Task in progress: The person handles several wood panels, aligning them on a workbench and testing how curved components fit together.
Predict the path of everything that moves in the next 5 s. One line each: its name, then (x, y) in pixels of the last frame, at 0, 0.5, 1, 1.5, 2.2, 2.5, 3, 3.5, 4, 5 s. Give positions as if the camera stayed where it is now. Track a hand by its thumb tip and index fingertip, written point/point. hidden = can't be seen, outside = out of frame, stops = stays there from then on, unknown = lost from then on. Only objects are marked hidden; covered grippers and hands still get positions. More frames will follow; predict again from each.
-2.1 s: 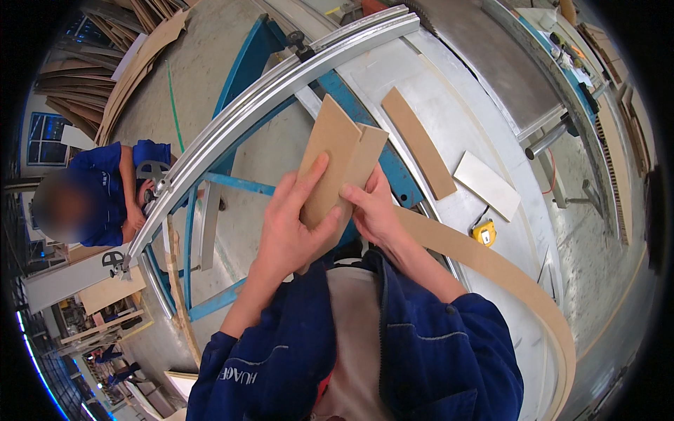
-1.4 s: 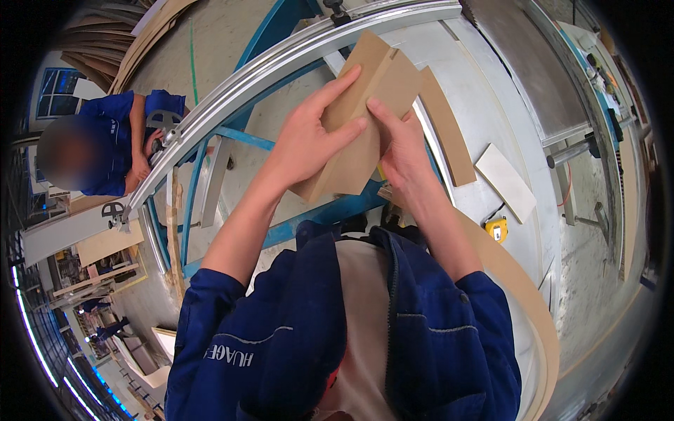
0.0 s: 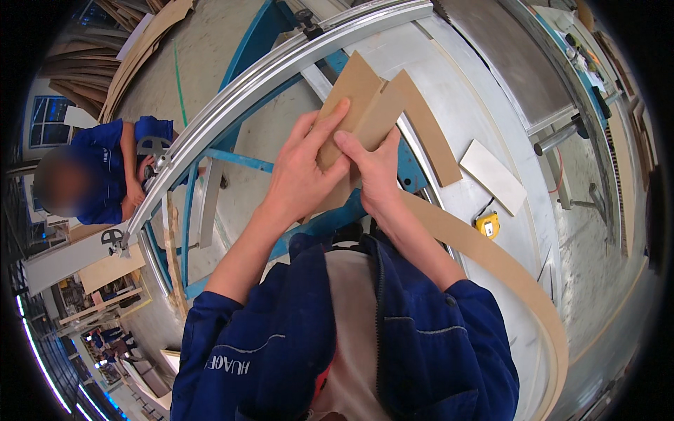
narrow short MDF panel: (343, 116) (353, 112) (355, 122) (356, 124) (330, 150) (303, 194) (317, 250) (336, 260) (327, 261) (309, 243)
wider short MDF panel: (377, 128) (385, 126) (383, 136) (385, 139) (361, 152) (329, 193) (333, 257) hidden hidden (330, 241)
left hand: (348, 156)/(347, 104) (345, 176)/(342, 122) (334, 183)/(336, 142) (328, 182)/(327, 153) (324, 221)/(314, 167) (306, 249)/(291, 204) (288, 268)/(295, 246) (216, 348)/(251, 338) outside (296, 254)/(281, 221)
right hand: (339, 133)/(372, 115) (349, 134)/(388, 109) (365, 117)/(384, 108) (377, 113)/(387, 109) (337, 149)/(361, 133) (304, 199)/(319, 182) (329, 237)/(318, 230) (351, 253)/(334, 243) (335, 253)/(327, 243) (311, 239)/(334, 219)

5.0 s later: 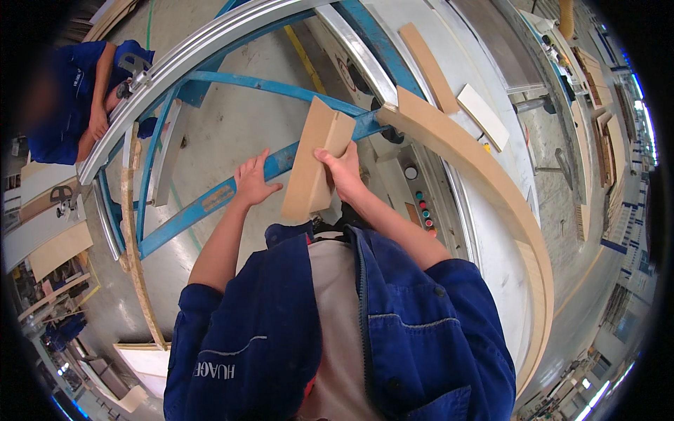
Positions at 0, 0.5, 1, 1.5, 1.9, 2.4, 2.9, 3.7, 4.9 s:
right hand: (317, 149)/(335, 139) (308, 156)/(333, 139) stops

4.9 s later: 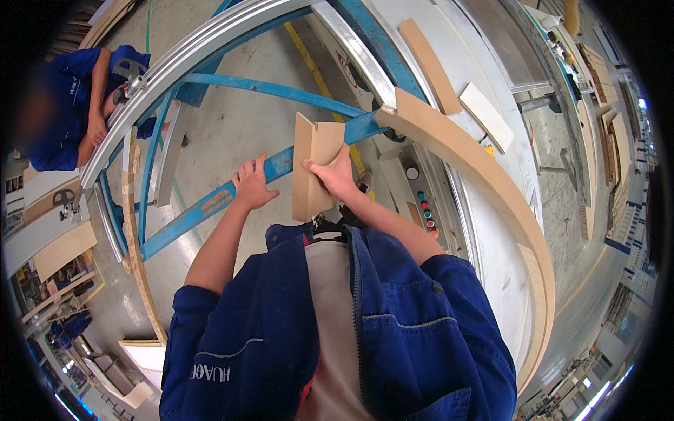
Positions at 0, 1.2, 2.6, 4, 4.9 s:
narrow short MDF panel: (302, 167) (279, 151) (460, 122) (459, 99) (470, 104)
wider short MDF panel: (325, 166) (306, 155) (461, 146) (502, 158) (509, 171)
left hand: (276, 195)/(264, 154) (300, 198)/(276, 148) (451, 159)/(452, 119) (446, 102)/(454, 86) (482, 192)/(504, 172)
right hand: (305, 163)/(332, 141) (288, 157)/(319, 133) (474, 142)/(476, 131) (513, 162)/(507, 155) (525, 180)/(517, 180)

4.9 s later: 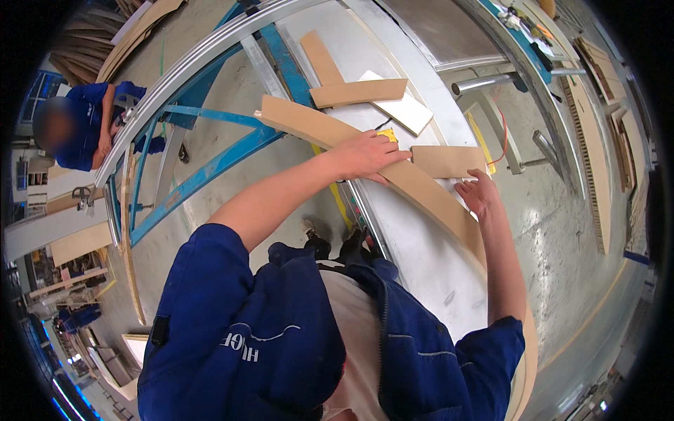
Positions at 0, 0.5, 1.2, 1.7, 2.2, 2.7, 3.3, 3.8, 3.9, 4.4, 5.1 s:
long curved MDF beam: (495, 263) (489, 255) (482, 246) (514, 291) (497, 270) (499, 270) (501, 272) (500, 265) (498, 259) (497, 248) (501, 269)
left hand: (384, 181)/(409, 154) (319, 112)/(304, 112) (323, 105)/(306, 114) (323, 143)/(341, 119) (326, 145)/(338, 117) (318, 141)/(335, 115) (358, 162)/(382, 125) (400, 164)/(412, 134) (406, 174)/(418, 143) (463, 269)/(491, 255) (458, 240)/(488, 233)
right hand: (470, 168)/(465, 172) (423, 191)/(443, 197) (427, 185)/(444, 204) (427, 214)/(444, 189) (431, 214)/(449, 194) (432, 215)/(448, 191) (430, 213)/(449, 190) (487, 269)/(502, 251) (488, 271)/(500, 253) (494, 279)/(496, 263) (494, 282)/(509, 258)

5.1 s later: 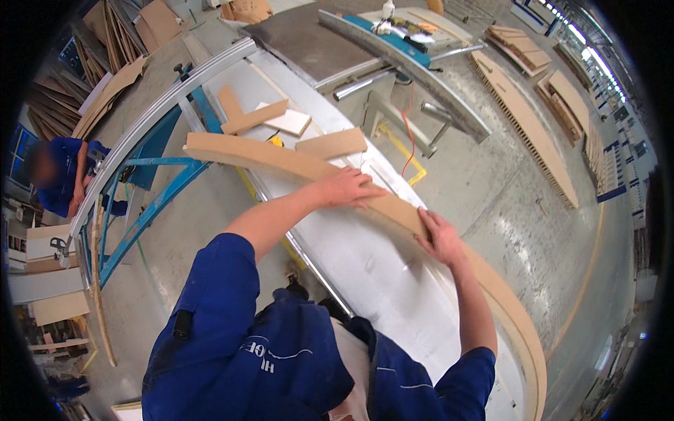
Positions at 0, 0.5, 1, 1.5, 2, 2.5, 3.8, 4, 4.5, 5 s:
long curved MDF beam: (448, 247) (450, 255) (446, 245) (510, 290) stops
left hand: (361, 209)/(385, 191) (358, 209)/(363, 181) (363, 210)/(370, 181) (359, 202)/(374, 173) (440, 259)/(449, 231) (472, 401)/(495, 397) outside outside outside outside
right hand: (417, 238)/(422, 208) (412, 238)/(420, 211) (404, 301)/(419, 279) (335, 419)/outside outside outside outside outside outside outside

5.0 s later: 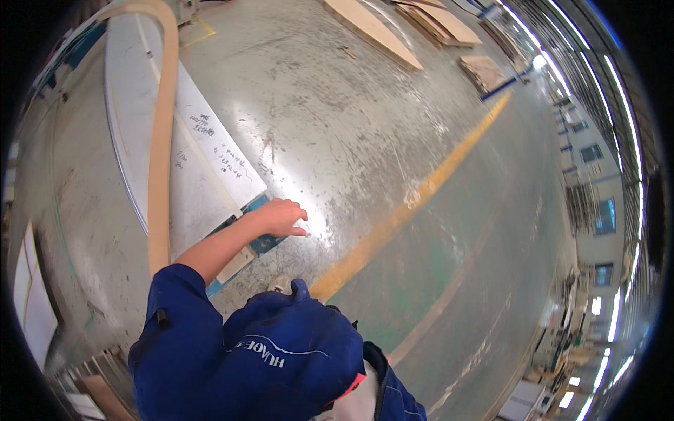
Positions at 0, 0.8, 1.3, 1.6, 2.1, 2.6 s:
left hand: (302, 235)/(301, 219) (265, 141)/(250, 136) (293, 54)/(289, 53) (278, 26)/(275, 26) (242, 5)/(239, 8) outside
right hand: (375, 347)/(372, 352) (379, 133)/(378, 136) (355, 134)/(358, 139) (332, 97)/(333, 99) (273, 1)/(274, 5) (287, 21)/(289, 24)

